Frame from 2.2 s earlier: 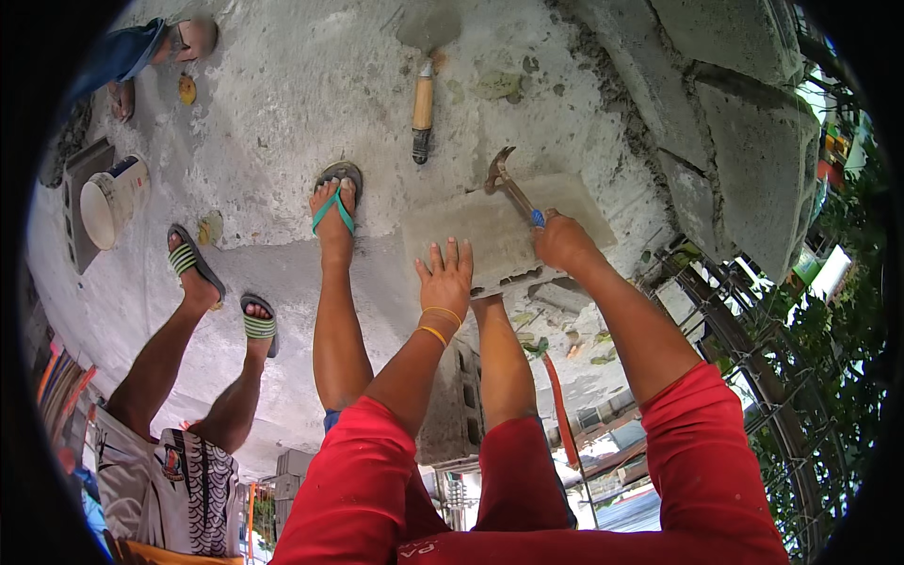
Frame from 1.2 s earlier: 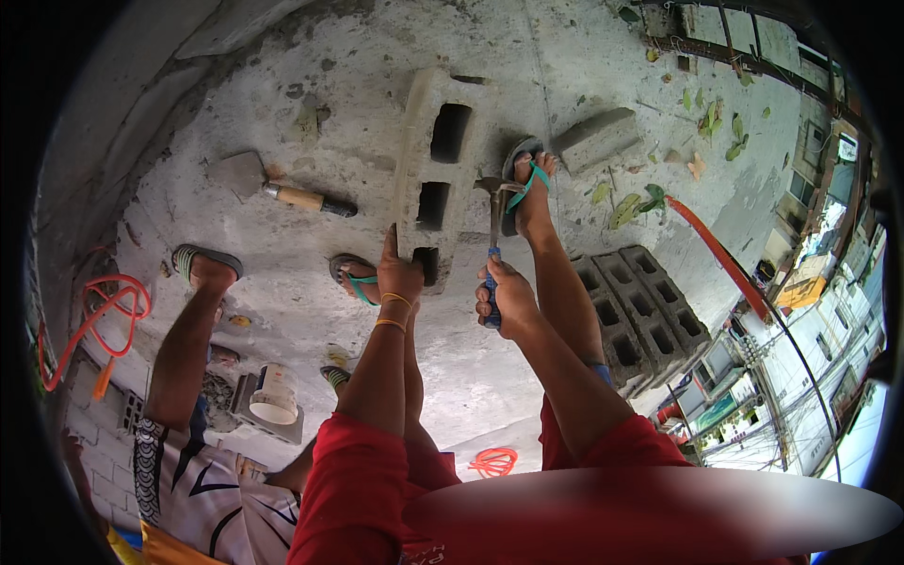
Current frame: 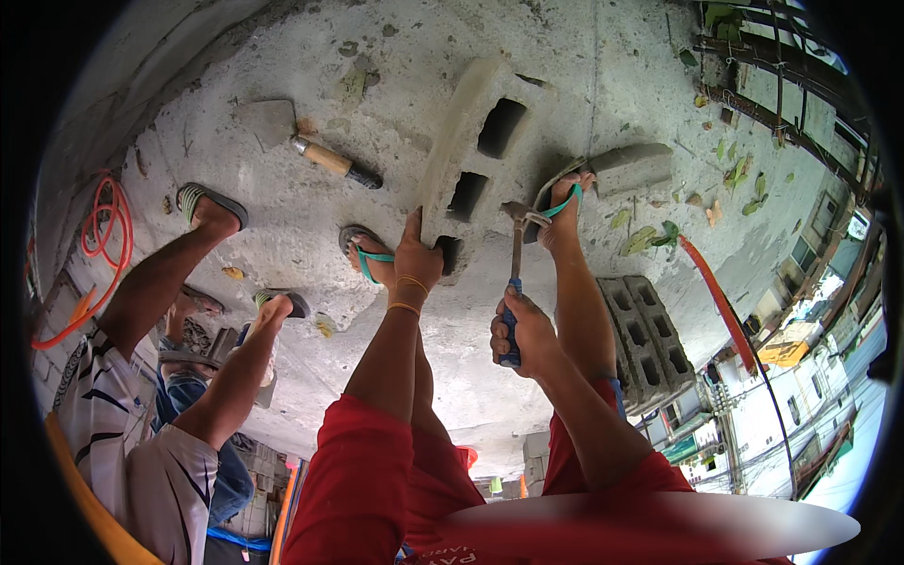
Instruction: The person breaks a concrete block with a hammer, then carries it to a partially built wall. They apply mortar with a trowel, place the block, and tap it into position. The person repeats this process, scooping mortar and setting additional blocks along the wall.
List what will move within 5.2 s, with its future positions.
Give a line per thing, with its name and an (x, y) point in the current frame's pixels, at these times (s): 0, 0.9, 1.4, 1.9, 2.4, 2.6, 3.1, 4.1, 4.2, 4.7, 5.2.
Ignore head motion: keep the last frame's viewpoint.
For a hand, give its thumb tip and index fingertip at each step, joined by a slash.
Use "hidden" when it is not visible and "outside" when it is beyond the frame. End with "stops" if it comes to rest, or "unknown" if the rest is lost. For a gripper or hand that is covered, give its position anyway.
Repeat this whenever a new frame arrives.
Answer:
claw hammer with blue handle: (516, 275) (529, 247) (521, 230) (507, 267) (578, 214) (613, 152) (605, 165) stops
hollow concrete block half: (452, 234) (452, 226) (451, 223) (455, 223) (450, 231) (443, 257) (467, 421) (713, 487) (708, 500) outside (740, 558)
hollow concrete block half: (494, 126) (478, 118) (477, 118) (478, 116) (467, 111) stops
left hand: (434, 240)/(416, 205) (437, 245)/(419, 211) (440, 237)/(418, 208) (441, 238)/(419, 209) (447, 257)/(426, 226) (443, 287)/(428, 260) (417, 462)/(421, 413) (587, 389)/(659, 354) (594, 401)/(662, 373) outside/(717, 563) (766, 554)/(775, 534)
right hand: (517, 288)/(509, 311) (521, 261)/(520, 283) (511, 228)/(513, 248) (517, 268)/(513, 291) (569, 227)/(570, 238) (610, 180)/(637, 171) (575, 394)/(538, 366) (783, 551)/(809, 500) (772, 559)/(802, 502) outside/(727, 546) (791, 524)/(820, 481)

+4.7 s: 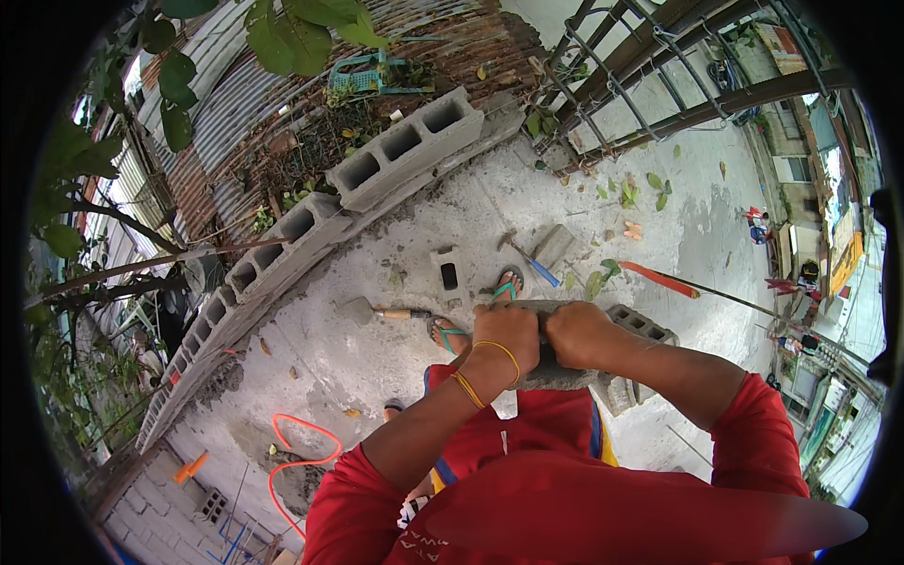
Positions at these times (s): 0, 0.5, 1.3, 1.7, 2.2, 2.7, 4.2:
hollow concrete block half: (548, 346) (564, 333) (485, 53) (494, 51) (504, 70) (499, 89) (504, 94)
left hand: (530, 344)/(519, 327) (542, 314)/(526, 304) (468, 39)/(461, 41) (488, 38)/(472, 36) (491, 59)/(474, 56) (494, 80)/(480, 76) (506, 83)/(483, 87)
right hand: (564, 347)/(562, 337) (577, 305)/(567, 283) (523, 74)/(517, 88) (522, 76)/(511, 87) (511, 115)/(507, 117) (505, 118)/(500, 124) (527, 110)/(514, 116)

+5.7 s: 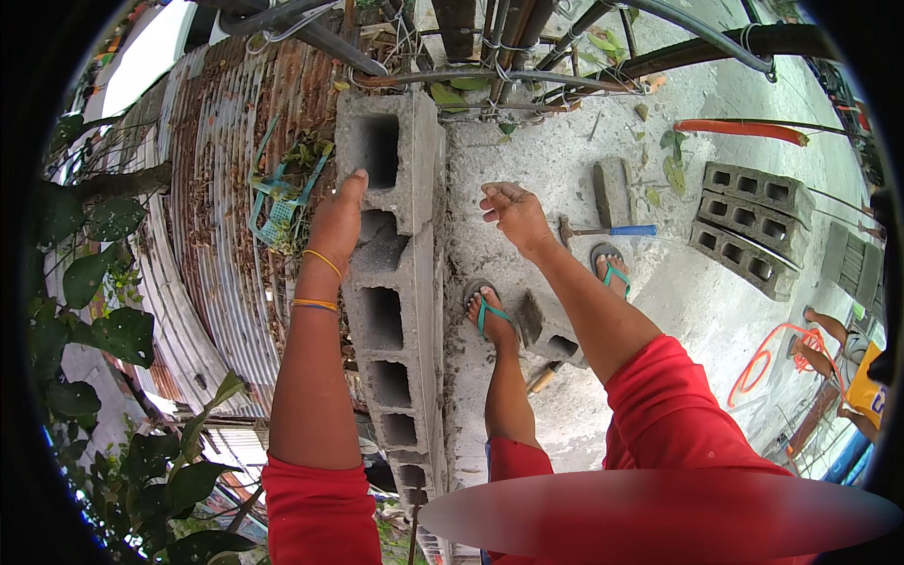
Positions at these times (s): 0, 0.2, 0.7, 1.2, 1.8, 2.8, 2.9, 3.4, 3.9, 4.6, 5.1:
claw hammer with blue handle: (607, 232) (607, 232) (602, 238) (490, 214) (449, 167) (440, 163) (440, 161) (506, 211) (476, 179) (536, 218) (581, 228)
left hand: (362, 171)/(348, 180) (367, 173)/(348, 181) (342, 176)/(323, 187) (338, 181)/(335, 192) (348, 179)/(333, 189) (343, 177)/(339, 191) (342, 176)/(338, 191) (361, 171)/(348, 186) (361, 167)/(366, 199) (365, 166)/(347, 177) (362, 167)/(346, 180)
right hand: (487, 193)/(482, 195) (569, 259)/(571, 260) (616, 237)/(614, 225) (505, 232)/(485, 261) (461, 184)/(445, 216) (463, 184)/(451, 215) (463, 184)/(452, 215) (514, 211)/(498, 249) (479, 171)/(460, 212) (541, 238)/(552, 245) (497, 162)/(498, 165)

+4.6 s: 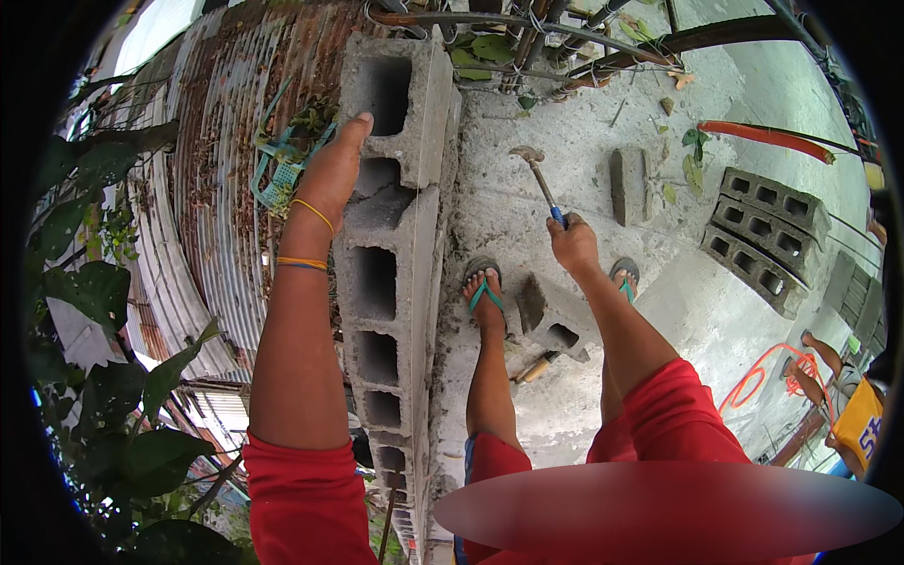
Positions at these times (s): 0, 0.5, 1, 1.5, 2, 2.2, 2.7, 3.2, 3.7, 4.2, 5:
claw hammer with blue handle: (548, 198) (593, 215) (593, 215) (593, 215) (593, 215) (593, 215) (593, 215) (593, 215) (593, 215) (593, 215) (597, 227)
hollow concrete block half: (555, 318) (555, 318) (555, 318) (555, 318) (555, 318) (555, 318) (555, 318) (555, 318) (545, 310) (549, 326) (663, 451)
lump of wet mortar: hidden hidden hidden (441, 263) (452, 297) (429, 249) hidden hidden hidden hidden hidden
left hand: (371, 112)/(351, 128) (368, 113)/(349, 131) (366, 115)/(360, 133) (369, 113)/(358, 134) (364, 108)/(363, 137) (343, 123)/(351, 140) (336, 138)/(343, 151) (526, 331)/(514, 317) (578, 318)/(554, 326) (565, 336)/(553, 339) (678, 459)/(675, 459)
right hand: (553, 219)/(563, 227) (514, 133)/(514, 137) (451, 147)/(447, 151) (439, 239)/(435, 243) (460, 279)/(450, 273) (454, 268)/(433, 221) (553, 268)/(547, 261) (678, 286)/(677, 284) (720, 330)/(715, 327) (716, 342)/(716, 345) (599, 208)/(606, 207)

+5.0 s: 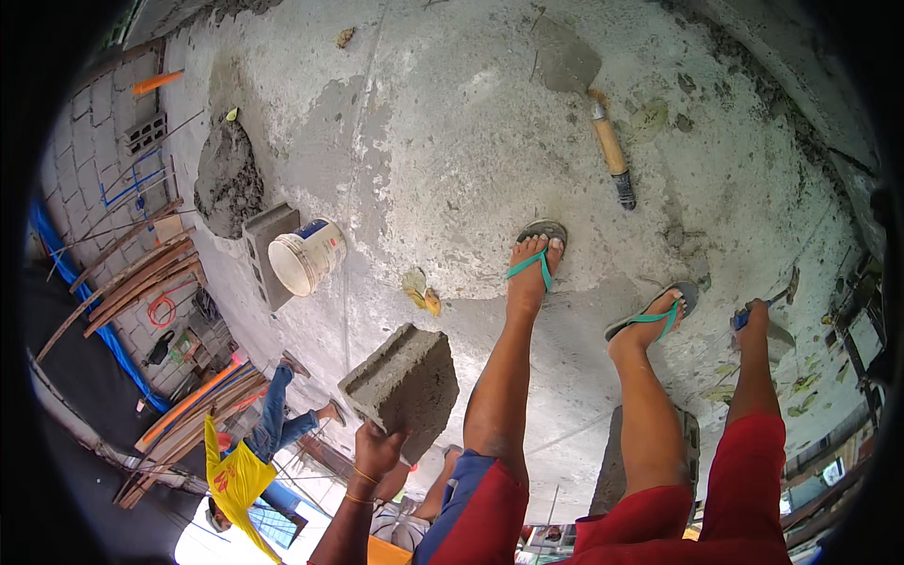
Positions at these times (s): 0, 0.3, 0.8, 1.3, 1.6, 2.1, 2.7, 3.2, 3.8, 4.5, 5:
claw hammer with blue handle: (766, 304) (761, 340) (569, 451) (165, 35) (136, 49) (121, 47) (115, 70) (92, 137) (159, 89) stops
hollow concrete block half: (403, 388) (438, 494) (413, 468) (254, 425) (182, 362) (141, 251) (131, 175) (132, 151) (104, 159) (75, 135) hidden
left hand: (409, 433)/(401, 422) (441, 513)/(438, 501) (429, 498)/(434, 489) (254, 437)/(269, 434) (178, 375)/(193, 378) (134, 253)/(146, 258) (123, 174)/(130, 182) (122, 149)/(129, 154) (98, 159)/(101, 165) (64, 149)/(64, 147) unknown
right hand: (753, 299)/(749, 305) (765, 378)/(771, 376) (661, 477)/(781, 498) (173, 20)/outside (143, 39)/(156, 20) (127, 38)/(129, 34) (121, 63)/(119, 62) (93, 112)/(96, 110) (102, 105)/(105, 103) (83, 119)/(84, 128) (76, 116)/(81, 112)

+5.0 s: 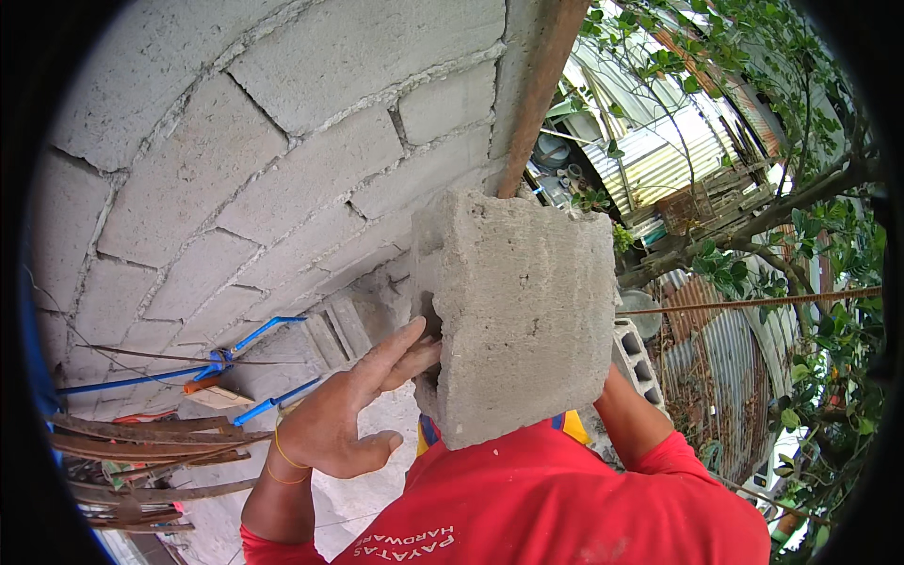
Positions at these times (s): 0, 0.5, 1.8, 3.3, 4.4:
hollow concrete block half: (516, 314) (544, 284) (561, 166) (548, 172) (481, 265)
left hand: (425, 433)/(426, 335) (495, 272)/(496, 289) (448, 314)/(444, 321) (445, 348)/(440, 351) (495, 282)/(472, 273)
right hand: (541, 343)/(525, 325) (573, 305)/(568, 291) (581, 171)/(580, 164) (568, 170)/(565, 166) (508, 282)/(512, 260)

